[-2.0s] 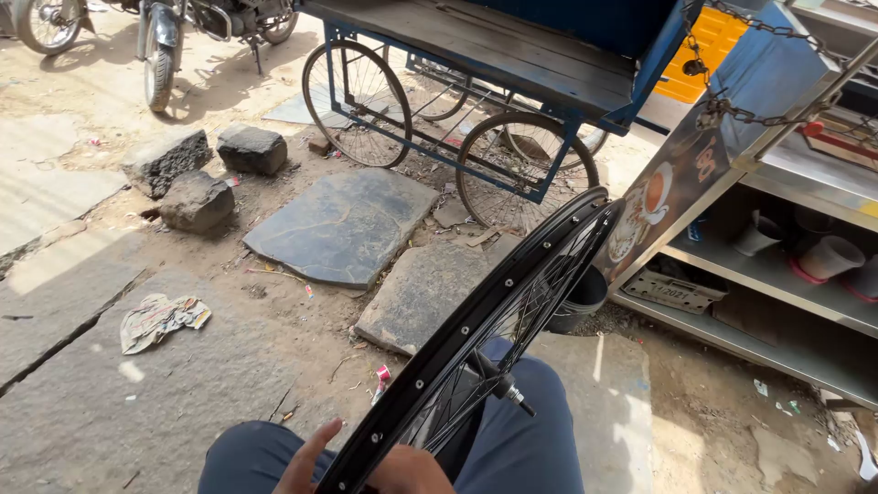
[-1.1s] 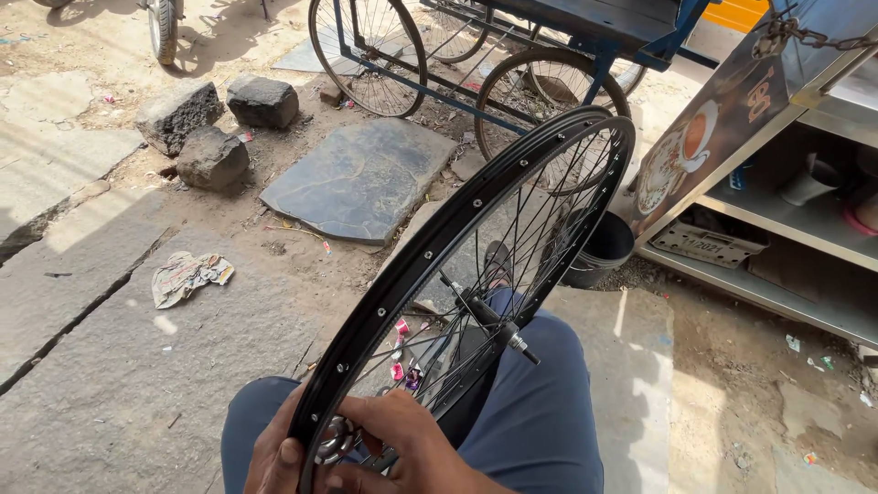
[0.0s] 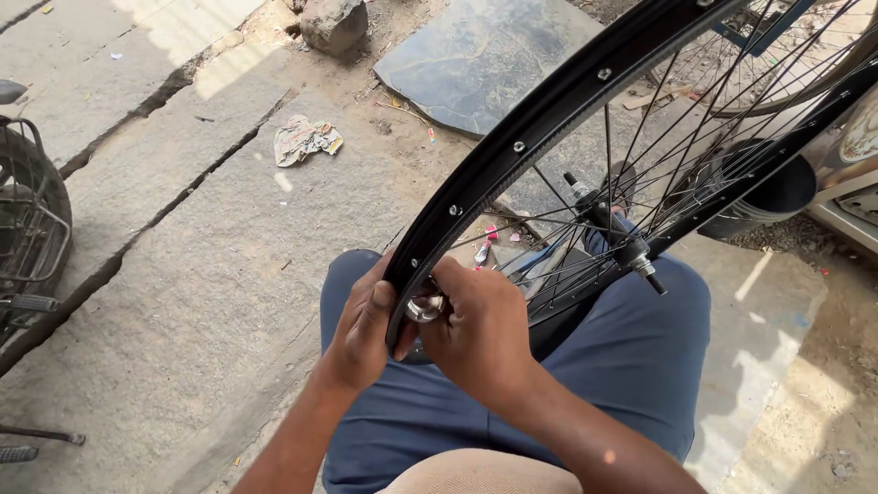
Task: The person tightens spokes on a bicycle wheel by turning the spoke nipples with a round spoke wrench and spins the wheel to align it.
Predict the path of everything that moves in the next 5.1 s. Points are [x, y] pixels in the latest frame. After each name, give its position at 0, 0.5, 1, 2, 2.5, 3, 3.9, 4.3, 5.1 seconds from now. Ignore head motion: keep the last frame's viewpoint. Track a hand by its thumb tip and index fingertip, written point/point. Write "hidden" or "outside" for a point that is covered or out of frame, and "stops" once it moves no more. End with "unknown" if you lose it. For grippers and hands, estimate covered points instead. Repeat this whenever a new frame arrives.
black spoked bicycle wheel: [609, 225] [607, 229] [582, 238] [576, 240] [573, 240] [571, 241] [564, 244] [562, 243] [561, 233]
round silver spoke wrench: [424, 303] [425, 310] [448, 281] [420, 322] [392, 316] [395, 328] [388, 337] [398, 330] [428, 316]
left hand: [379, 282]/[433, 243] [380, 293]/[441, 254] [364, 274]/[424, 275] [349, 347]/[380, 397] [329, 324]/[378, 366] [331, 333]/[378, 383] [337, 337]/[378, 383] stops
right hand: [424, 297]/[424, 272] [422, 310]/[422, 288] [440, 324]/[457, 291] [417, 352]/[430, 326] [394, 350]/[396, 297] [398, 363]/[397, 310] [387, 344]/[385, 325] [399, 363]/[389, 315] [429, 344]/[435, 316]

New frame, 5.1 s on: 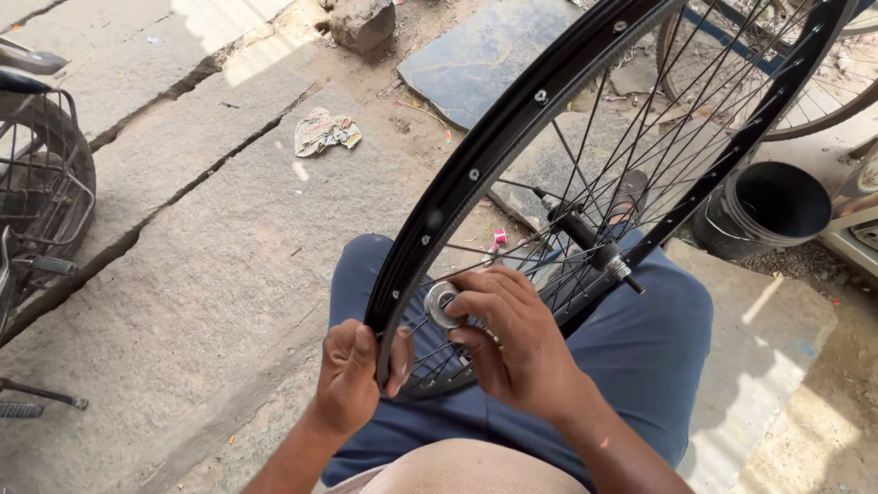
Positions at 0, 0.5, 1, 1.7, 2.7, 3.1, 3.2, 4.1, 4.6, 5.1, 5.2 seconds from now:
black spoked bicycle wheel: [582, 233] [568, 231] [571, 236] [590, 249] [592, 252] [587, 244] [587, 248] [578, 243] [581, 233] stops
round silver spoke wrench: [444, 305] [391, 297] [402, 319] [407, 340] [460, 276] [396, 283] [397, 294] [412, 283] [490, 309] [424, 338] [426, 338]
left hand: [358, 325]/[394, 368] [341, 303]/[378, 350] [354, 319]/[381, 367] [362, 339]/[385, 376] [358, 305]/[376, 362] [338, 288]/[398, 276] [336, 286]/[394, 267] [344, 289]/[401, 276] [373, 336]/[418, 314] [386, 335]/[399, 267] [382, 333]/[392, 265]
right hand: [444, 332]/[451, 305] [397, 321]/[393, 297] [403, 347]/[407, 301] [419, 355]/[420, 327] [443, 298]/[462, 254] [396, 291]/[390, 274] [386, 312]/[390, 281] [400, 312]/[412, 258] [479, 336]/[494, 287] [435, 332]/[417, 336] [427, 352]/[423, 321]

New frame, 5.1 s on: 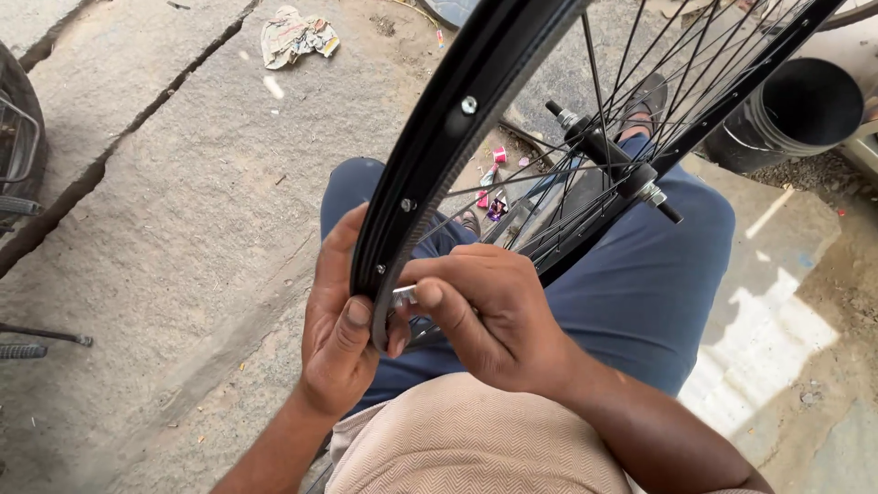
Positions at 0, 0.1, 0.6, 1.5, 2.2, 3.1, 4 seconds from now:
black spoked bicycle wheel: [606, 156] [604, 156] [620, 167] [615, 171] [616, 175] [631, 159] [618, 173]
round silver spoke wrench: [405, 296] [406, 301] [420, 313] [412, 318] [412, 331] [425, 307] [420, 247]
left hand: [357, 299]/[372, 206] [352, 297]/[363, 203] [365, 313]/[363, 215] [367, 312]/[375, 221] [365, 321]/[388, 230] [367, 336]/[430, 309] [320, 284]/[406, 261]
right hand: [418, 292]/[398, 293] [408, 319]/[402, 278] [415, 361]/[421, 312] [406, 339]/[400, 315] [406, 328]/[395, 310] [420, 363]/[434, 313] [416, 308]/[431, 253]

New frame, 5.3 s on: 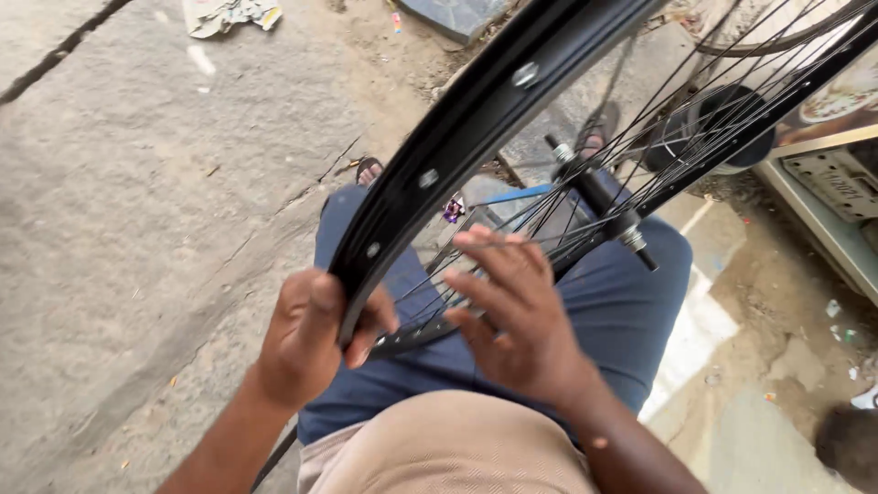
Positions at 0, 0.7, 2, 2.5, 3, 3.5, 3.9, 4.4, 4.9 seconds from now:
black spoked bicycle wheel: [595, 195] [303, 60] [329, 93] outside outside [769, 70] [740, 58] [753, 73] [774, 66]
round silver spoke wrench: hidden [519, 2] hidden [537, 135] [738, 106] [563, 163] [473, 136] [444, 170] [477, 184]
left hand: [313, 283]/[383, 322] [186, 179]/[179, 203] [306, 182]/[316, 205] [391, 41]/[400, 100] outside/[523, 99] [412, 57]/[426, 180] [364, 135]/[394, 246] [350, 161]/[422, 223] [374, 175]/[436, 157]
right hand: [447, 316]/[447, 276] [475, 129]/[472, 115] [543, 69]/[548, 70] [538, 137]/[539, 143] [786, 105]/[786, 82] [582, 214]/[644, 124] [476, 178]/[504, 83] [460, 191]/[465, 109] [484, 248]/[502, 170]

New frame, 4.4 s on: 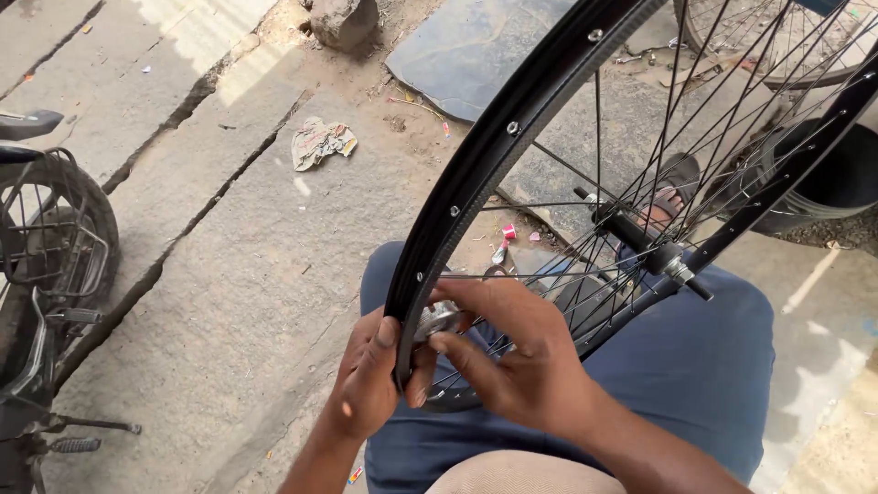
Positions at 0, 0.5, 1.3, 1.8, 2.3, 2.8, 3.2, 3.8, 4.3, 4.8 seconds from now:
black spoked bicycle wheel: [634, 239] [647, 233] [646, 239] [647, 244] [669, 231] [652, 232] [656, 236] [644, 235] [627, 236] [629, 235]
round silver spoke wrench: [436, 320] [452, 333] [449, 357] [448, 362] [490, 350] [492, 322] [437, 353] stops
left hand: [378, 321]/[436, 346] [390, 332]/[444, 297] [398, 349]/[445, 315] [395, 362]/[451, 343] [424, 400]/[448, 342] [383, 357]/[419, 405] [385, 365]/[427, 398] [384, 351]/[419, 387] [377, 350]/[421, 379] [385, 356]/[427, 378]
right hand: [436, 343]/[433, 296] [454, 378]/[457, 330] [439, 371]/[429, 328] [440, 382]/[434, 323] [483, 400]/[499, 361] [487, 355]/[507, 314] [444, 354]/[443, 335] [452, 393]/[450, 346] [453, 385]/[447, 340] [455, 385]/[448, 352]

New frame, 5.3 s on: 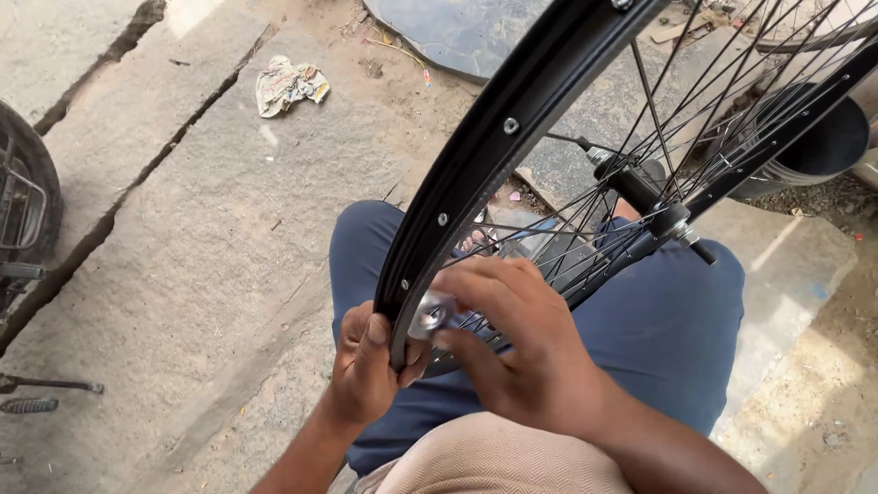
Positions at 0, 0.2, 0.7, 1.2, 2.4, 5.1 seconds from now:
black spoked bicycle wheel: [637, 192] [641, 196] [655, 203] [636, 199] [647, 207] [857, 345]
round silver spoke wrench: [432, 314] [426, 321] [464, 289] [468, 279] [452, 268] hidden
left hand: [374, 323]/[418, 345] [375, 317]/[412, 348] [383, 312]/[440, 305] [360, 306]/[405, 280] [307, 282]/[376, 312] [700, 378]/[711, 409]
right hand: [437, 351]/[438, 311] [436, 325]/[431, 290] [446, 341]/[474, 293] [457, 329]/[481, 279] [433, 308]/[462, 272] outside

